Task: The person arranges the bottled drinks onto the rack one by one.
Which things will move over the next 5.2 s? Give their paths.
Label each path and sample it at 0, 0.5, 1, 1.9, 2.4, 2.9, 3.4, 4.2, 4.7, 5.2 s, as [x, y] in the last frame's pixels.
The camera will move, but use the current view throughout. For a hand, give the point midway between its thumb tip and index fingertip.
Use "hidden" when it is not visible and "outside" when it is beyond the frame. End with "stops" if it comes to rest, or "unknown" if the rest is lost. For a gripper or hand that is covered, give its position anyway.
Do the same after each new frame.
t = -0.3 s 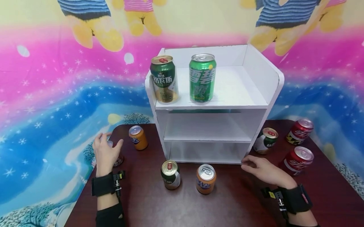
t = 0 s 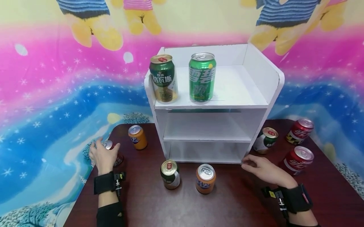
red Coca-Cola can: [113, 153] [111, 153] [110, 151] [109, 151] [102, 144] [111, 143] [132, 151] [225, 107] [248, 84] [249, 83]
left hand: [110, 141] [109, 144] [109, 143] [105, 142] [99, 134] [113, 132] [145, 131] [236, 92] [261, 67] [262, 64]

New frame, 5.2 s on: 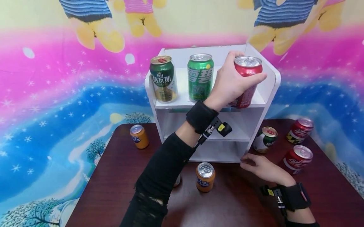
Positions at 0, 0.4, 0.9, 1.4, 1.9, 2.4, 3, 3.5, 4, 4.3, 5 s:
red Coca-Cola can: [245, 82] [246, 79] [247, 77] [246, 76] [247, 76] [247, 75] stops
left hand: [257, 64] [258, 61] [254, 64] [247, 79] [247, 80] [248, 79] [248, 81] [246, 77] [247, 78] stops

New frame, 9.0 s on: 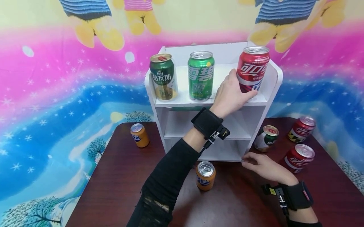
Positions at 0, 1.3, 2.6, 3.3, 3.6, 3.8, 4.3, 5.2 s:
dark green and gold kvass can: [266, 138] [266, 138] [266, 138] [266, 137] [266, 138] [266, 137] [269, 142] [260, 145]
left hand: [251, 81] [236, 114] [144, 137] [146, 138] stops
right hand: [244, 163] [257, 161] [273, 134] [270, 134] [270, 133] [270, 132] [270, 136] [258, 141]

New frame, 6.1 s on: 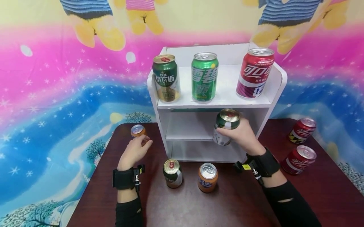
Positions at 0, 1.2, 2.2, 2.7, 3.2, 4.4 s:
dark green and gold kvass can: [226, 127] [208, 123] [189, 122] [183, 122] [178, 123] [174, 122]
right hand: [223, 121] [204, 117] [184, 114] [178, 114] [174, 113] [171, 118]

